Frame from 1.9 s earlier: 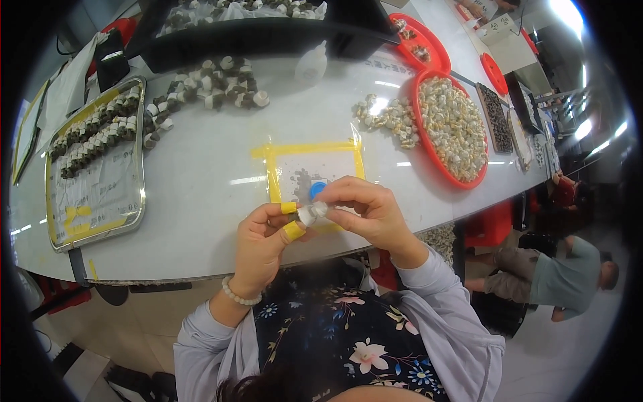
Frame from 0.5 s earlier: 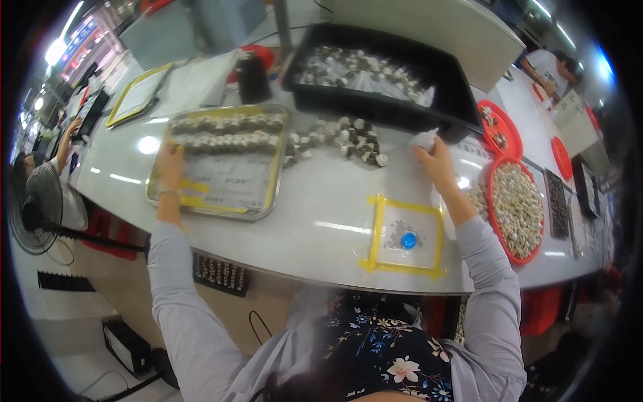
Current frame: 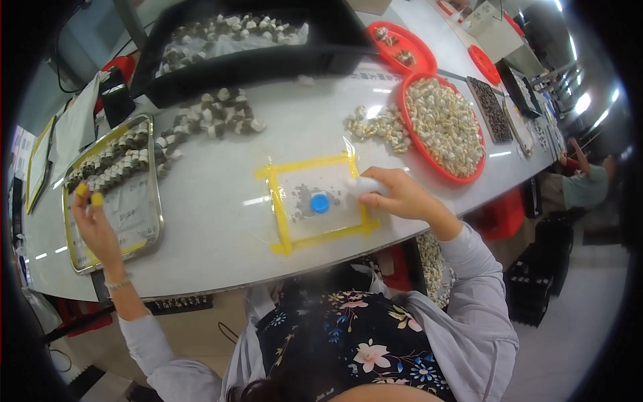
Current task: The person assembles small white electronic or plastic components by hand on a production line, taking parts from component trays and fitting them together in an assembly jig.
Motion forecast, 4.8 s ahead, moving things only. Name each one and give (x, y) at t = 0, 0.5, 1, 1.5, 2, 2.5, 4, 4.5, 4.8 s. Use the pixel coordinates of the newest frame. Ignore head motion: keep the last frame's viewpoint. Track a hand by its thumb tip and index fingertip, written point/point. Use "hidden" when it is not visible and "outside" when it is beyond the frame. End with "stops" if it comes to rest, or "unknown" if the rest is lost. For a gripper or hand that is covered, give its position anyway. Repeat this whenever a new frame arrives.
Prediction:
white squeeze glue bottle: (366, 187) (358, 204) (356, 202) (362, 166) (309, 83) (309, 89) stops
bunch of brown and white base pieces: (227, 113) (227, 113) (227, 113) (227, 113) (216, 113) (222, 150) (216, 192) stops
brown and white base piece: hidden hidden hidden hidden hidden hidden (242, 233) (268, 233) (273, 228)
small white and gold top piece: hidden hidden hidden hidden hidden hidden (343, 179) (340, 195) (347, 205)
left hand: (100, 198)/(88, 185) (203, 213)/(199, 203) (204, 212)/(200, 203) (220, 207)/(210, 191) (256, 127)/(252, 98) (247, 178)/(240, 150) (223, 218)/(248, 221) (257, 230)/(276, 211) (268, 228)/(277, 208)
right hand: (362, 196)/(361, 179) (360, 215)/(365, 197) (362, 214)/(367, 196) (356, 178)/(355, 162) (304, 93)/(317, 78) (366, 136)/(362, 125) (354, 195)/(344, 179) (354, 206)/(350, 198) (355, 211)/(353, 202)

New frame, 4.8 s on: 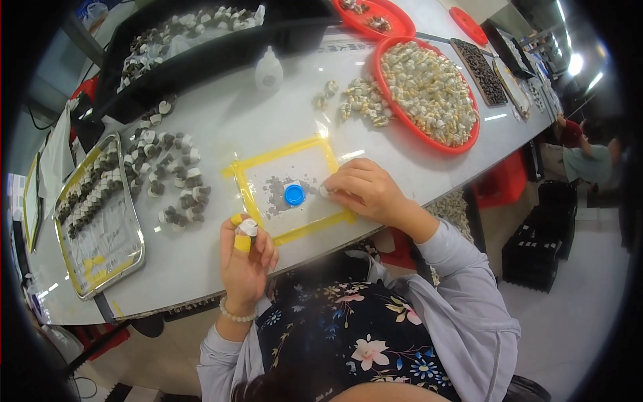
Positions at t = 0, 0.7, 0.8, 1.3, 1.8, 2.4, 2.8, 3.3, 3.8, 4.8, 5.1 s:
brown and white base piece: (247, 228) (267, 228) (269, 229) (276, 228) (279, 229) (282, 230) (273, 232) (64, 249) (67, 235) hidden hidden
small white and gold top piece: (325, 191) (299, 195) (299, 195) (298, 192) (296, 199) (285, 224) (287, 223) (62, 241) hidden hidden hidden
small white and gold top piece: hidden hidden hidden hidden hidden hidden hidden (350, 112) (348, 165) (294, 193) (297, 190)
left hand: (241, 229)/(250, 205) (262, 237)/(259, 220) (264, 239)/(261, 221) (273, 241)/(267, 221) (275, 239)/(270, 222) (278, 240)/(275, 223) (268, 243)/(262, 227) (71, 252)/(64, 251) (67, 229)/(63, 230) (212, 236)/(199, 221) (214, 232)/(202, 216)
right hand: (336, 196)/(331, 187) (311, 198)/(296, 189) (308, 198)/(294, 190) (309, 197)/(294, 185) (307, 206)/(289, 189) (299, 230)/(281, 216) (324, 152)/(320, 143) (350, 121)/(347, 109) (358, 173)/(351, 155) (305, 201)/(294, 191) (306, 196)/(293, 184)

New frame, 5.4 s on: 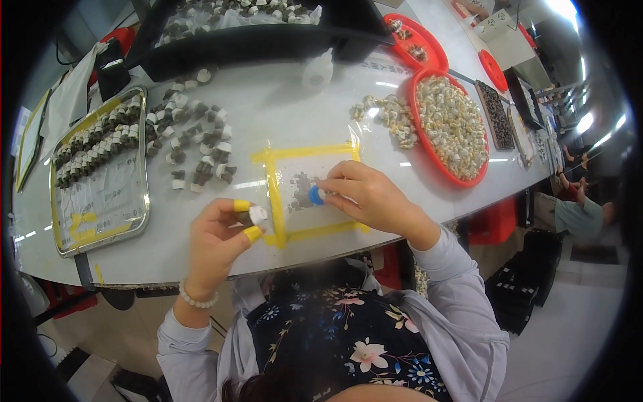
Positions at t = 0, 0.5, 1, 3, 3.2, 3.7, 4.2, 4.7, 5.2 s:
brown and white base piece: (253, 216) (301, 218) (303, 223) hidden hidden hidden hidden hidden hidden
small white and gold top piece: (325, 193) (326, 202) (314, 217) hidden hidden hidden hidden hidden hidden
brown and white base piece: hidden hidden hidden hidden (203, 175) (218, 225) (280, 228) (298, 223) (300, 227)
small white and gold top piece: hidden hidden hidden (351, 185) (350, 187) (324, 194) (327, 190) (320, 209) (310, 221)
left hand: (256, 230)/(249, 208) (299, 233)/(293, 209) (301, 235)/(297, 214) (196, 195)/(190, 172) (204, 195)/(202, 170) (219, 225)/(217, 212) (276, 231)/(284, 213) (288, 223)/(292, 215) (292, 226)/(293, 220)
right hand: (331, 200)/(321, 185) (333, 209)/(321, 190) (324, 225)/(311, 207) (361, 193)/(357, 182) (358, 193)/(354, 180) (332, 200)/(323, 189) (332, 197)/(323, 183) (328, 217)/(318, 198) (322, 232)/(310, 213)

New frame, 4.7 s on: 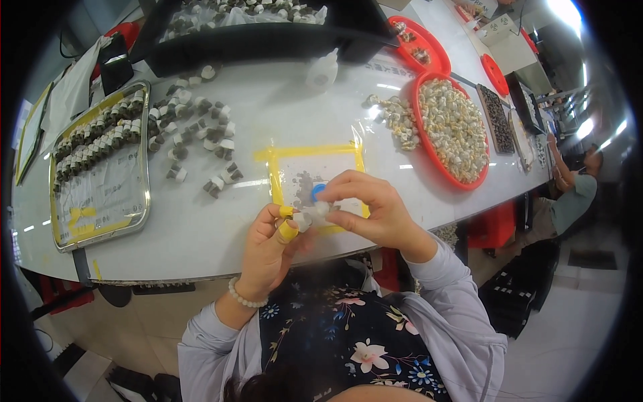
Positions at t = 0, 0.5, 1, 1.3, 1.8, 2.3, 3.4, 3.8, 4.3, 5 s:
brown and white base piece: (300, 221) (303, 225) (295, 224) (114, 193) (54, 182) (54, 177) hidden hidden hidden hidden
small white and gold top piece: (323, 208) (314, 219) (309, 221) (115, 180) hidden hidden hidden hidden hidden hidden
brown and white base piece: hidden hidden hidden hidden hidden hidden (215, 188) (243, 205) (298, 216) (305, 218)
small white and gold top piece: hidden hidden hidden hidden (368, 155) (366, 166) (339, 187) (329, 192) (329, 191) (317, 212)
left hand: (291, 221)/(295, 213) (295, 224)/(295, 218) (287, 224)/(282, 218) (111, 197)/(106, 184) (57, 180)/(52, 177) (54, 175)/(49, 173) (218, 203)/(214, 181) (245, 221)/(239, 196) (299, 231)/(293, 204) (300, 231)/(297, 208)
right hand: (331, 216)/(322, 196) (324, 231)/(314, 212) (355, 160)/(350, 149) (382, 104)/(375, 93) (377, 162)/(371, 148) (376, 174)/(372, 158) (350, 191)/(343, 174) (338, 197)/(326, 186) (336, 197)/(325, 184) (328, 220)/(317, 202)

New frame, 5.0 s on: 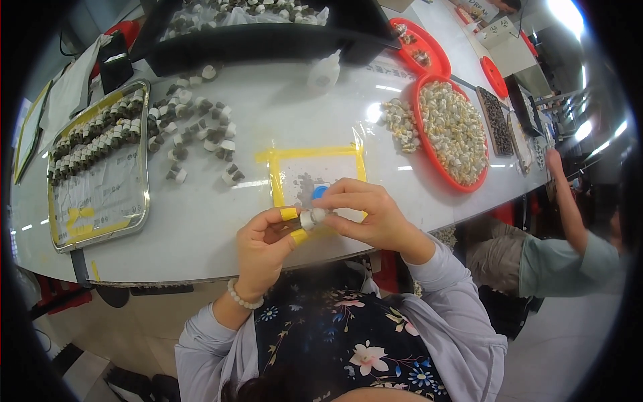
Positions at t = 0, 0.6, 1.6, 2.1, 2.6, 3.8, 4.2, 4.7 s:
brown and white base piece: (305, 220) (307, 224) (129, 162) stops
small white and gold top piece: (318, 214) (318, 221) (133, 150) stops
brown and white base piece: hidden hidden (233, 176) (233, 176) (254, 206) (292, 216) (295, 218) (309, 215)
small white and gold top piece: hidden hidden (364, 171) (361, 178) (360, 201) (325, 196) (328, 195) (333, 197)
left hand: (301, 233)/(297, 211) (300, 238)/(299, 221) (133, 167)/(126, 155) (229, 188)/(221, 163) (241, 199)/(240, 192) (288, 225)/(287, 204) (288, 228)/(287, 207) (302, 225)/(301, 204)
right hand: (329, 222)/(318, 204) (327, 227)/(315, 210) (371, 178)/(366, 165) (366, 187)/(363, 172) (365, 209)/(365, 198) (335, 203)/(324, 191) (337, 200)/(327, 188) (341, 202)/(332, 185)

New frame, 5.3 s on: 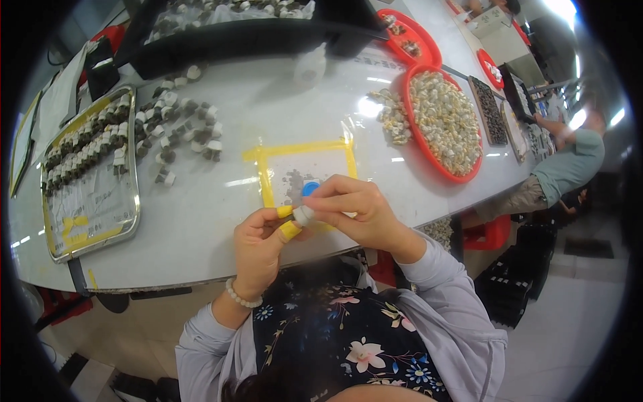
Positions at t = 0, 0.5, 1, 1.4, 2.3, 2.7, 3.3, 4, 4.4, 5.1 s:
brown and white base piece: (299, 216) (191, 208) (102, 180) hidden hidden hidden hidden hidden hidden hidden
small white and gold top piece: (309, 211) (198, 194) (107, 167) hidden hidden hidden hidden hidden hidden hidden
brown and white base piece: hidden hidden hidden (215, 149) (260, 225) (271, 230) (294, 214) (302, 218) (295, 223) (101, 177)
small white and gold top piece: hidden hidden (356, 175) (353, 182) (330, 190) (317, 192) (323, 187) (312, 213) (308, 218) (105, 164)
left hand: (294, 225)/(292, 208) (183, 216)/(175, 202) (105, 182)/(98, 174) (141, 179)/(128, 157) (245, 203)/(263, 211) (257, 212)/(272, 216) (285, 220)/(288, 204) (294, 225)/(295, 209) (280, 227)/(281, 212) (103, 180)/(97, 171)
right hand: (318, 217)/(306, 201) (388, 148)/(389, 137) (370, 177)/(362, 167) (360, 187)/(359, 173) (333, 199)/(328, 182) (322, 199)/(313, 186) (328, 200)/(319, 179) (320, 224)/(308, 204) (338, 199)/(331, 180) (364, 180)/(363, 171)

